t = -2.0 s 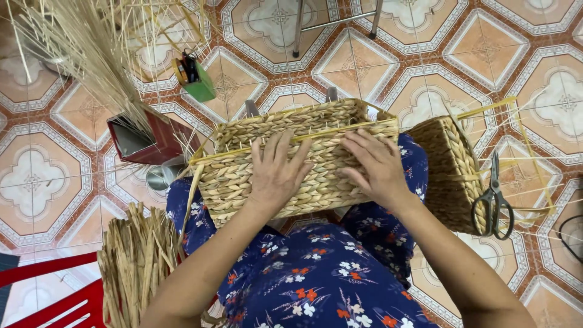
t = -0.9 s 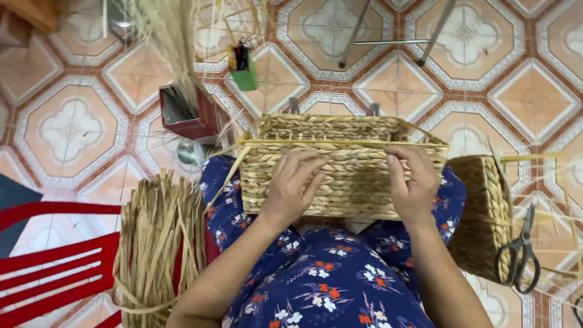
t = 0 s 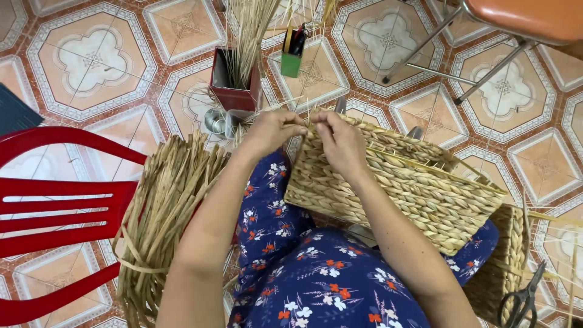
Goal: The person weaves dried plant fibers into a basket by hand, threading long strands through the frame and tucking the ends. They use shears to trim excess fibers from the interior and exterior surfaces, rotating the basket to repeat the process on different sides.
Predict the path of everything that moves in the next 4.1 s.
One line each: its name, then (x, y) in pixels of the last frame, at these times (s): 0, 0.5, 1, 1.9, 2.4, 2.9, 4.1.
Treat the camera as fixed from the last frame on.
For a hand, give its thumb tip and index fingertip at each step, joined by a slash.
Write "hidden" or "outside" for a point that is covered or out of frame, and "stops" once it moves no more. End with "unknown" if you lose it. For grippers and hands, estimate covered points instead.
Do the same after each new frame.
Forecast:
rectangular woven basket with yellow rim: (394, 182) (403, 189) (386, 213) (427, 197) (412, 193) (420, 194) (394, 205)
long dried fiber strand: (296, 132) (320, 137) (387, 213) (434, 218) (341, 208) (335, 184) (356, 214)
shorter dried fiber strand: hidden hidden (398, 222) (361, 224) hidden hidden (436, 212)
left hand: (303, 129)/(301, 122) (288, 115)/(290, 113) (325, 158)/(332, 129) (456, 255)/(464, 223) (480, 225)/(483, 212) (494, 258)/(505, 251) (469, 191)/(480, 206)
right hand: (318, 124)/(316, 117) (361, 138)/(362, 134) (515, 216)/(520, 209) (485, 230)/(502, 223) (493, 227)/(501, 226) (483, 228)/(490, 222) (481, 225)/(484, 221)

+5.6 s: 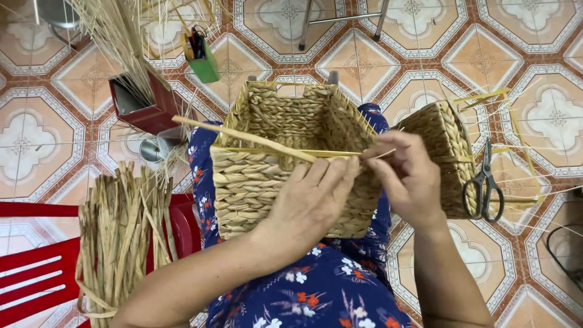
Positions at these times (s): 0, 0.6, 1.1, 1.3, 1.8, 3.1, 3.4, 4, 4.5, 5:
long dried fiber strand: hidden (207, 87) (288, 86) (278, 114) (242, 230) (309, 231) (323, 210) (296, 141) (330, 161) (258, 168)
shorter dried fiber strand: (251, 138) (220, 181) (238, 205) (241, 209) (236, 202) (359, 177) (354, 173) (339, 183) (344, 173) (300, 222)
left hand: (332, 193)/(352, 153) (341, 180)/(343, 155) (352, 183)/(351, 161) (354, 188)/(349, 176) (352, 183)/(352, 159) (354, 176)/(354, 164) (350, 175)/(352, 162) (322, 181)/(317, 161) (328, 175)/(319, 174) (185, 172)/(187, 175)
right hand: (375, 154)/(384, 142) (357, 157)/(363, 148) (362, 161)/(369, 154) (363, 170)/(365, 162) (352, 189)/(364, 162) (356, 146)/(345, 148) (363, 137)/(349, 141) (341, 135)/(335, 130) (338, 158)/(332, 158) (389, 163)/(381, 157)

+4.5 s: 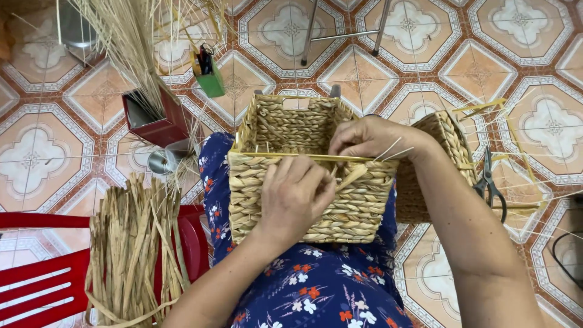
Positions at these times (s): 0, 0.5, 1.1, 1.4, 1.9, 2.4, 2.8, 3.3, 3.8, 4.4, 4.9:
long dried fiber strand: (334, 169) (267, 177) (418, 223) (438, 221) (401, 250) (403, 253) (408, 257) (386, 279) (373, 276) (368, 268) (365, 130)
shorter dried fiber strand: (349, 179) (311, 224) stops
left hand: (332, 183)/(324, 182) (197, 182)/(198, 185) (358, 159)/(357, 148) (359, 175)/(351, 166) (358, 180)/(349, 167) (351, 169)/(350, 172) (356, 180)/(359, 172) (363, 182)/(357, 169) (368, 180)/(363, 159) (357, 181)/(362, 172) (353, 187)/(363, 176)
right hand: (341, 167)/(335, 167) (391, 170)/(383, 164) (440, 246)/(430, 227) (546, 257)/(546, 221) (411, 232)/(418, 237) (413, 239)/(423, 244) (414, 238)/(423, 236) (408, 235)/(405, 231) (371, 176)/(358, 172) (352, 153)/(353, 157) (384, 77)/(383, 82)

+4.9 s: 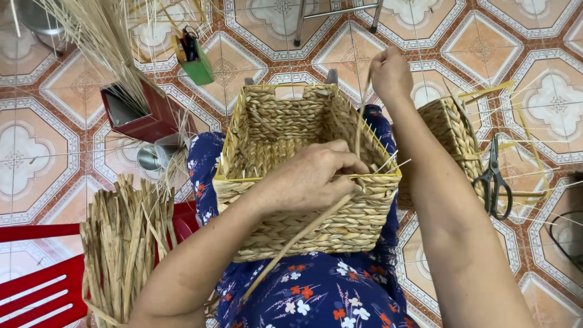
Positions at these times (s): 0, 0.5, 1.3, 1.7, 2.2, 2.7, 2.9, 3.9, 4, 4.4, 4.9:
long dried fiber strand: (362, 118) (352, 133) (402, 131) stops
shorter dried fiber strand: (293, 240) (293, 240) (227, 206) (266, 196) (323, 127) (379, 124) (372, 130) (349, 132) (351, 133) (345, 139) (377, 183)
left hand: (350, 185)/(360, 171) (345, 174)/(363, 167) (321, 187)/(335, 165) (327, 207)/(340, 168) (331, 202)/(354, 172) (336, 191)/(358, 173) (340, 197)/(357, 178) (353, 191)/(349, 184) (352, 184)/(348, 178) (351, 187)/(354, 178) (362, 195)/(355, 188)
right hand: (380, 59)/(379, 64) (354, 130)/(347, 130) (367, 113)/(355, 108) (349, 161)/(314, 156) (340, 138)/(342, 129) (379, 103)/(368, 110) (361, 140)/(351, 134) (352, 171)/(337, 150) (355, 170)/(337, 148) (353, 172)/(338, 152) (370, 186)/(376, 148)

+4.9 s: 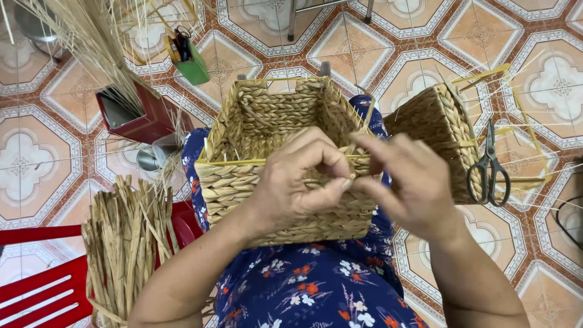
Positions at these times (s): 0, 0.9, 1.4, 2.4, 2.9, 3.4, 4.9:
shorter dried fiber strand: (349, 169) (381, 222) (366, 210) (350, 190) (355, 189) (351, 172) (273, 136)
left hand: (346, 184)/(338, 177) (335, 168)/(336, 156) (357, 171)/(350, 160) (351, 154)/(359, 155) (334, 141)/(326, 137) (345, 160)/(356, 156) (270, 122)/(255, 85)
right hand: (356, 175)/(360, 137) (439, 236)/(418, 228) (378, 189)/(384, 175) (365, 190)/(360, 168) (383, 162)/(388, 146) (361, 150)/(355, 143) (491, 135)/(497, 122)

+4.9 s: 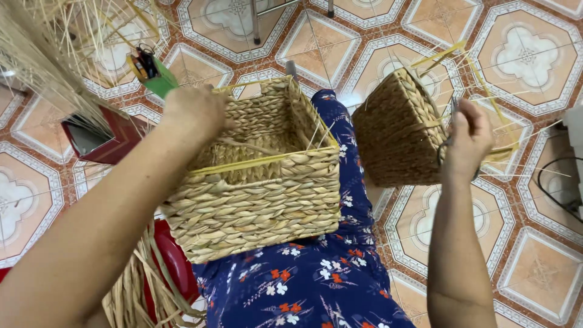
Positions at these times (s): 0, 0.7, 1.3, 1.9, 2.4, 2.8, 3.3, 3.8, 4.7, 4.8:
rectangular woven basket with yellow rim: (255, 170) (256, 174) (253, 179) (256, 179) (257, 174) (263, 173) (261, 173) (268, 171) (262, 142) (261, 143)
black-handled shears: (450, 141) (469, 157) (387, 164) (380, 159) (368, 203) (342, 212) (360, 210) (375, 206) (321, 96) (318, 93)
shorter dried fiber strand: (241, 144) (193, 144) stops
left hand: (239, 130)/(220, 96) (343, 150)/(336, 128) (339, 154)/(337, 141) (338, 149)/(334, 141) (313, 157)/(315, 150) (323, 170)/(312, 165) (308, 178)/(296, 163) (255, 204)/(250, 198) (267, 262)/(271, 237) (269, 262)/(266, 232)
right hand: (459, 113)/(463, 100) (457, 166)/(474, 135) (384, 195)/(372, 144) (390, 177)/(370, 139) (358, 207)/(363, 174) (355, 206)/(337, 194) (351, 212)/(354, 190) (353, 216)/(364, 195) (309, 110)/(318, 84) (306, 113)/(314, 84)

